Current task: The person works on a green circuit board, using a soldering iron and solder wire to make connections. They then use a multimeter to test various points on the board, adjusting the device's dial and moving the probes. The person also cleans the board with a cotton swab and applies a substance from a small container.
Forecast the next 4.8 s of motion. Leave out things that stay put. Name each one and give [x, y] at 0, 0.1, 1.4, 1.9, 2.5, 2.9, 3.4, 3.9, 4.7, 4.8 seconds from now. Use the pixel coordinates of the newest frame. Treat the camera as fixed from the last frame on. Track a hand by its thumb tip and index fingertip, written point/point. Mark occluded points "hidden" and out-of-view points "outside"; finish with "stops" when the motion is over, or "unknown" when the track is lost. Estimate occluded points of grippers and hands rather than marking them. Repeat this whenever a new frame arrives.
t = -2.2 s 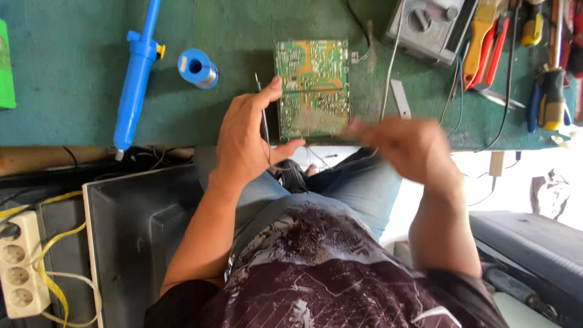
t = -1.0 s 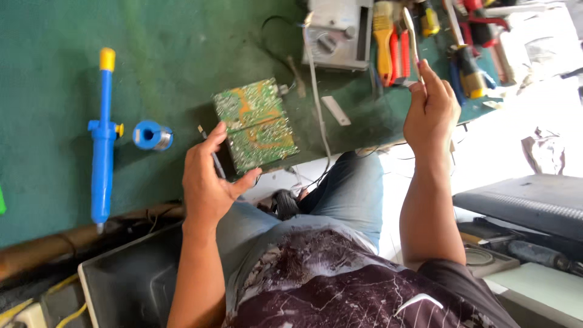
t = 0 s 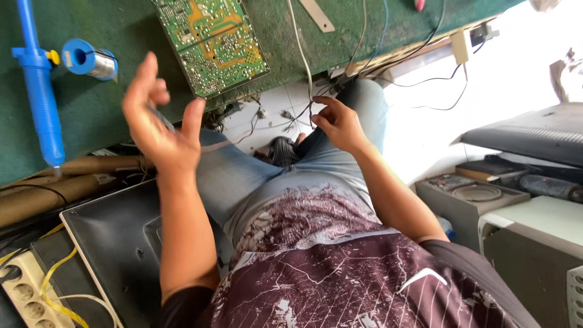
black multimeter probe: [162, 118] [168, 144] hidden [234, 163] [230, 155] [220, 158] [224, 156] [232, 162] [237, 166] [236, 166]
left hand: [202, 107]/[159, 83] [199, 119]/[163, 102] [243, 158]/[250, 147] [241, 162]/[239, 149] [234, 153]/[239, 145] [220, 154]/[227, 148] [227, 155]/[233, 146] [234, 162]/[241, 152] [240, 165]/[247, 155] [241, 164]/[248, 153]
right hand: [317, 121]/[317, 102] [318, 118]/[318, 94] outside outside outside outside outside outside outside outside

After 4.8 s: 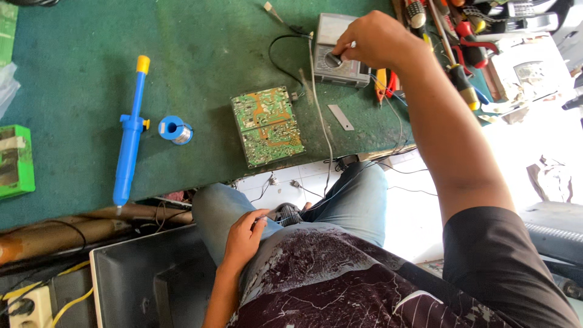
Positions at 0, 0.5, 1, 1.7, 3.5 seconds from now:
grey analog multimeter with dial: [342, 51] [343, 50] [343, 51] [341, 49] [343, 70]
right hand: [344, 58]/[338, 54] [351, 51]/[350, 57] [352, 52]/[346, 57] [209, 73]/[205, 76] [346, 60]/[372, 60]

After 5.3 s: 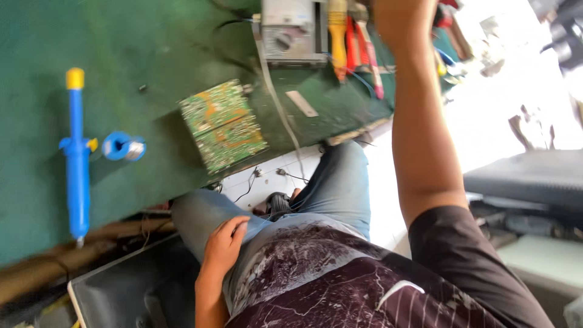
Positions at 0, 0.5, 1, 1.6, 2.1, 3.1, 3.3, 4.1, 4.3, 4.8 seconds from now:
white and pink toothbrush: [369, 53] [369, 53] [356, 108] [341, 175] [322, 172] [284, 192] [272, 205] [250, 218] stops
white can with blue cap: hidden hidden hidden outside outside [152, 247] [223, 238] [226, 252] stops
left hand: [243, 226]/[249, 218] [253, 233]/[259, 224] [249, 249]/[255, 228] [258, 240]/[263, 221] outside [192, 271]/[115, 239] [237, 271]/[207, 219] [233, 271]/[229, 224] [232, 268]/[230, 222] [230, 266]/[230, 224]

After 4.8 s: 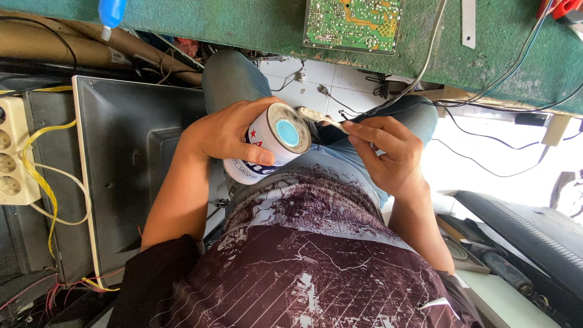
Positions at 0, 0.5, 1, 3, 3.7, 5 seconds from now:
white and pink toothbrush: [335, 124] [336, 124] [337, 125] [406, 29] [393, 15] [344, 44]
right hand: [350, 133]/[345, 125] [351, 133]/[346, 126] [352, 134]/[348, 129] [431, 43]/[426, 34] [403, 45]/[404, 51] [374, 29]/[372, 35]

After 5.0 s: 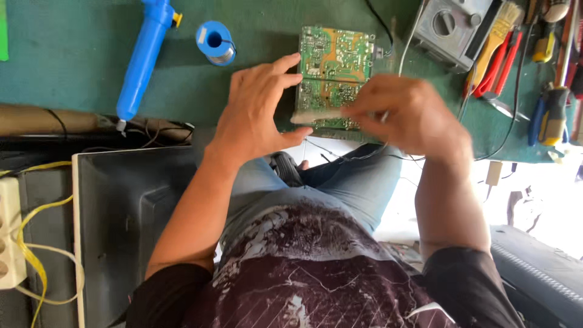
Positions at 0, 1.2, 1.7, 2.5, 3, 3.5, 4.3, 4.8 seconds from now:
white and pink toothbrush: [332, 114] [355, 121] [367, 95] [388, 101] [395, 103] [377, 83] [361, 106] [366, 91]
right hand: [356, 103]/[355, 107] [381, 121]/[370, 119] [379, 109]/[373, 105] [393, 121]/[401, 130] [404, 118]/[403, 123] [374, 103]/[387, 119] [376, 112]/[369, 106] [376, 110]/[377, 111]

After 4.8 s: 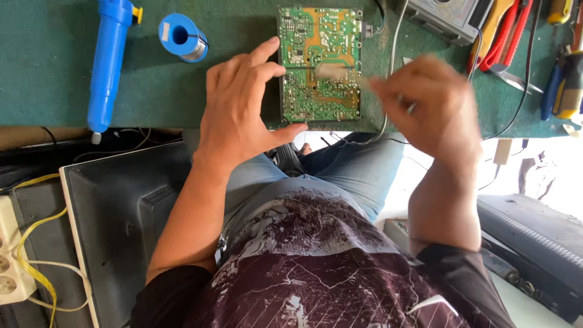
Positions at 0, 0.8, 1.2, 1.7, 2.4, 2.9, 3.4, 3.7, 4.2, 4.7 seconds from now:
white and pink toothbrush: [353, 78] [524, 54] stops
black multimeter probe: hidden hidden hidden hidden hidden hidden hidden hidden [317, 184] [262, 96]
red multimeter probe: hidden hidden hidden hidden hidden hidden hidden hidden [370, 188] [384, 93]
white cable: [393, 58] [393, 58] [393, 58] [385, 78] [424, 105] [431, 84] stops
left hand: [306, 123]/[280, 75] [308, 125]/[279, 75] [294, 140]/[263, 88] [332, 187]/[335, 154] [319, 153]/[326, 152] [344, 190]/[366, 157] [273, 183]/[277, 173] [355, 246]/[367, 235] [331, 199]/[343, 177] [318, 131]/[276, 61]
right hand: [368, 97]/[370, 97] [578, 68]/[574, 61] [344, 161]/[360, 146] [339, 155]/[344, 163] [379, 145]/[394, 135] [435, 180]/[409, 183] [445, 174]/[433, 175] [370, 178]/[370, 157] [358, 180]/[346, 136] [369, 89]/[365, 78]

